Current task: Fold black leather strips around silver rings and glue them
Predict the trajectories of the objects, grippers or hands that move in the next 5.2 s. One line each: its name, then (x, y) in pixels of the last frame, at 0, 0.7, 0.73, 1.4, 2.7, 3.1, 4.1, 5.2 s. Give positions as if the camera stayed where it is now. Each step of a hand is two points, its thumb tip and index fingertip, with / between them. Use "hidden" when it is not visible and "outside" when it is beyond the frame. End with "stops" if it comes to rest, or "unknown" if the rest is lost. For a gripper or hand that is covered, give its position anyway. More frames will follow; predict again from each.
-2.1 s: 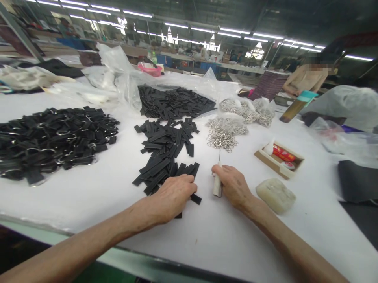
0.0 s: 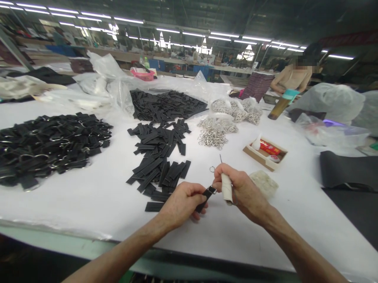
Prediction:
white-handled awl tool: (226, 185) (219, 218) (218, 217) (230, 217) (232, 204) (232, 202) (259, 210) (327, 202)
black leather strip: (205, 198) (204, 192) (204, 191) (206, 191) (209, 196) (211, 196) (208, 198) (228, 197)
silver ring: (213, 188) (204, 189) (203, 189) (208, 198) hidden hidden hidden hidden
left hand: (206, 199)/(211, 206) (209, 194)/(211, 187) (209, 194)/(211, 188) (211, 192)/(213, 198) (213, 199)/(216, 203) (216, 201)/(224, 201) (213, 197)/(216, 204) (236, 198)/(236, 207)
right hand: (218, 186)/(218, 184) (218, 210)/(207, 212) (216, 211)/(205, 214) (215, 202)/(215, 199) (215, 195)/(222, 194) (217, 195)/(224, 193) (236, 195)/(240, 196) (298, 182)/(296, 196)

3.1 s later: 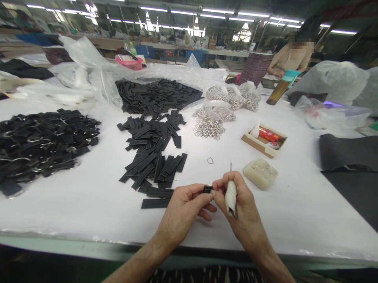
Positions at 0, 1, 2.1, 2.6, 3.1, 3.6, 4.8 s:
white-handled awl tool: (231, 195) (259, 202) (329, 188) (310, 182) (328, 194) (282, 182) (291, 191)
black leather strip: (208, 189) (205, 192) (227, 189) (227, 192) (229, 192) (228, 194) (222, 194)
left hand: (214, 195)/(223, 194) (211, 190)/(214, 197) (234, 189)/(235, 199) (234, 191)/(235, 200) (235, 193)/(238, 202) (234, 195)/(238, 202) (227, 192)/(231, 201)
right hand: (215, 188)/(222, 186) (234, 187)/(238, 188) (299, 169)/(297, 183) (286, 168)/(284, 179) (288, 176)/(288, 193) (257, 173)/(260, 191) (259, 175)/(257, 174)

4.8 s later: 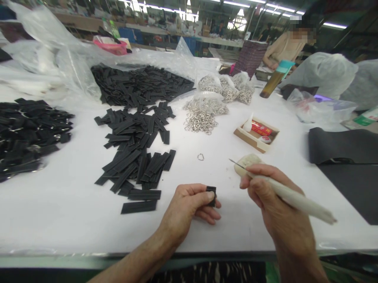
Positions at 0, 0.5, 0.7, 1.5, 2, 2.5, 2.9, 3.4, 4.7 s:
white-handled awl tool: (283, 193) (233, 212) (232, 212) (231, 217) (225, 216) (219, 215) (210, 194) (206, 164) (229, 174)
black leather strip: (211, 196) (208, 192) (208, 192) (204, 200) (41, 168) hidden hidden hidden hidden
silver ring: (201, 157) (201, 157) (201, 157) (201, 157) (201, 157) (201, 157) (201, 157) (200, 158) (204, 169)
black leather strip: hidden hidden hidden hidden hidden hidden hidden (172, 157) (196, 181)
left hand: (216, 193)/(220, 203) (211, 194)/(216, 203) (211, 194)/(215, 204) (201, 201)/(203, 204) (43, 163)/(41, 163) (101, 185)/(106, 183) (153, 174)/(157, 178) (166, 159)/(170, 159) (198, 180)/(204, 184)
right hand: (250, 176)/(248, 173) (218, 195)/(218, 196) (216, 194)/(218, 195) (211, 199)/(215, 198) unknown

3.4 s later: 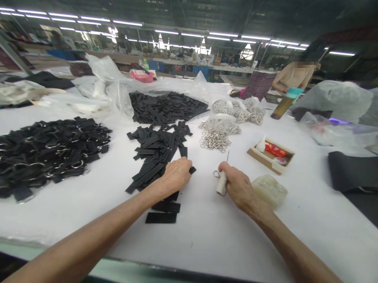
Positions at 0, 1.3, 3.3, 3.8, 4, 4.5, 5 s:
white-handled awl tool: (223, 180) (249, 191) hidden hidden hidden (246, 213) (243, 200)
silver ring: (216, 174) (223, 185) hidden hidden hidden hidden hidden
black leather strip: (191, 171) (216, 196) hidden hidden hidden (228, 183) (225, 180)
left hand: (186, 172)/(189, 172) (219, 195)/(224, 199) unknown
right hand: (227, 179)/(219, 176) (229, 182)/(237, 186) unknown

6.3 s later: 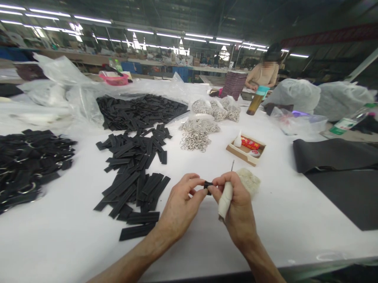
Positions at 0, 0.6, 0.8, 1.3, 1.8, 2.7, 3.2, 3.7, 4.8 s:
white-handled awl tool: (226, 197) (227, 198) (226, 197) (225, 198) (223, 197) (241, 204) (292, 217) (290, 217) hidden
black leather strip: (208, 186) (206, 186) (205, 186) (205, 186) (205, 186) (203, 190) (204, 192) (205, 191) (200, 195)
left hand: (208, 189)/(210, 185) (214, 191)/(217, 191) (212, 191)/(215, 190) (211, 190)/(215, 191) (211, 190)/(216, 193) (208, 189)/(211, 195) (210, 189)/(211, 197) (209, 189)/(211, 196) (209, 191)/(209, 200)
right hand: (212, 186)/(216, 185) (212, 185)/(217, 187) (211, 185)/(217, 187) (210, 185)/(216, 187) (211, 186)/(214, 186) (220, 190)/(226, 194) (261, 196)/(258, 190) (258, 195)/(255, 193) unknown

